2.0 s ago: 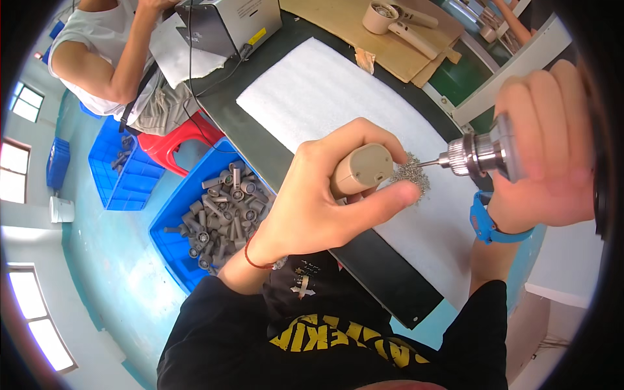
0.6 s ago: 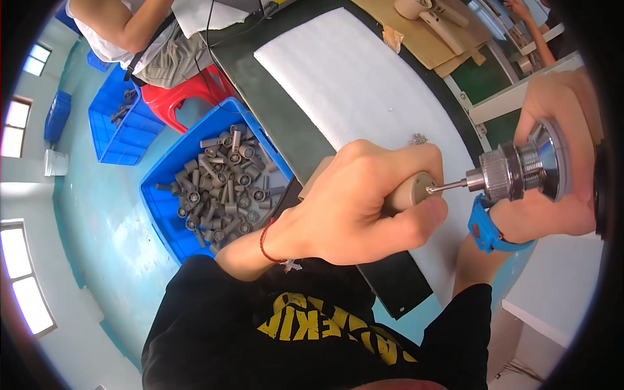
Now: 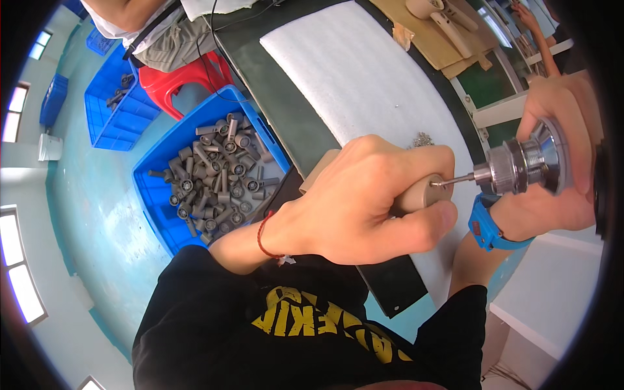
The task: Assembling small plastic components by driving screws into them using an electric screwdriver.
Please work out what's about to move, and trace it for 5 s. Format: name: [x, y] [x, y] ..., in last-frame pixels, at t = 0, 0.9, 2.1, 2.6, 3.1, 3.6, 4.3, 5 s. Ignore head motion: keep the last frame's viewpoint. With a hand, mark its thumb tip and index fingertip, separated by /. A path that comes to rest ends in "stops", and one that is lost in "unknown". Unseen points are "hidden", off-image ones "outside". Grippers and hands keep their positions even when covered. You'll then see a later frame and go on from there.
grey electric screwdriver: [551, 158] [560, 179] [527, 135] [549, 121] [547, 150] [555, 195] [571, 203] [555, 189]
beige handheld fan housing: [380, 190] [385, 180] [302, 192] [295, 194] [348, 175] [367, 199] [376, 183] [377, 181]
left hand: [429, 218]/[424, 201] [448, 199]/[431, 187] [373, 202]/[378, 154] [377, 191]/[362, 139] [393, 186]/[396, 139] [425, 209]/[438, 185] [420, 202]/[414, 172] [428, 211]/[419, 174]

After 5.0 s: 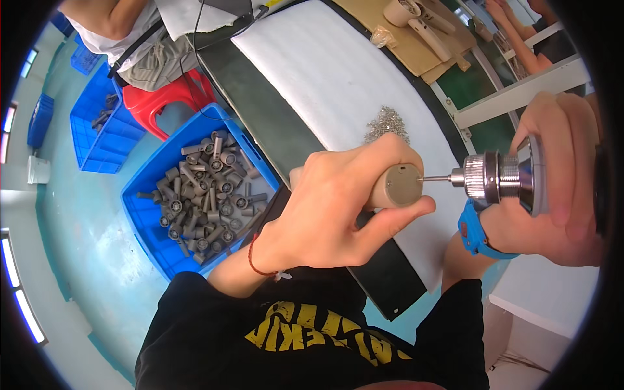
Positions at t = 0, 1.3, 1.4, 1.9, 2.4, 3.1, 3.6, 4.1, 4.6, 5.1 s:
grey electric screwdriver: [541, 175] hidden hidden hidden [582, 100] [565, 75] [449, 38] [440, 14] [539, 88] [559, 130]
beige handheld fan housing: [366, 187] [374, 180] [377, 163] outside hidden hidden hidden hidden hidden hidden
beige handheld fan housing: [412, 20] [412, 20] [412, 20] [412, 20] [423, 27] [403, 93] [308, 226] [275, 166] [369, 130] [415, 152]
left hand: [418, 212]/[406, 176] [416, 200]/[406, 174] [427, 197]/[420, 167] outside [421, 30]/[418, 13] [423, 131]/[400, 90] [331, 230]/[332, 241] [321, 166]/[317, 180] [407, 136]/[402, 112] [445, 154]/[416, 146]

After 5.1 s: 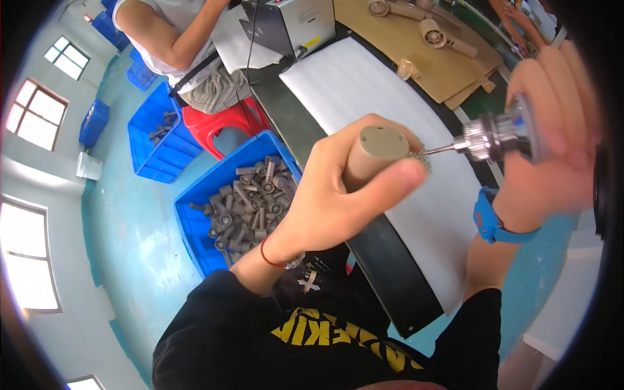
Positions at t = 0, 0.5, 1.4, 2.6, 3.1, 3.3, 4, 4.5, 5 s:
grey electric screwdriver: [531, 129] [487, 140] [478, 142] [423, 68] [433, 64] [441, 60] [528, 140] [519, 137] [520, 152]
beige handheld fan housing: [369, 164] [370, 185] [366, 186] [314, 188] [344, 166] [345, 155] [382, 171] [381, 175] [380, 181]
left hand: [423, 170]/[409, 166] [419, 194]/[401, 195] [428, 184]/[405, 192] [355, 193]/[344, 190] [386, 176]/[379, 165] [382, 163]/[377, 148] [426, 184]/[423, 170] [424, 192]/[424, 167] [417, 195]/[398, 193]

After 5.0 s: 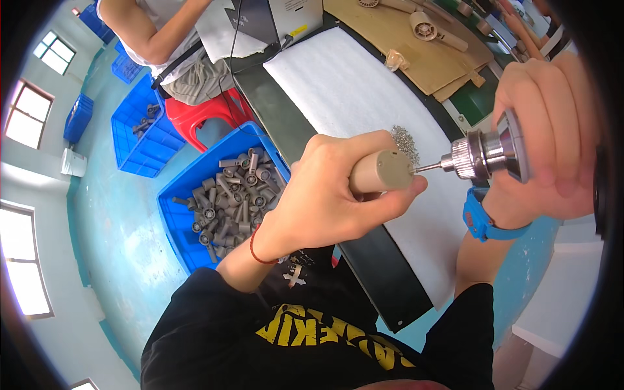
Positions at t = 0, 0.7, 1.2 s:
grey electric screwdriver: [517, 148] [510, 156] [505, 127]
left hand: [407, 190]/[387, 187] [416, 189]/[387, 190] [411, 178]/[388, 175]
right hand: [580, 117]/[563, 122] [573, 97]/[557, 107] [554, 67]/[544, 80]

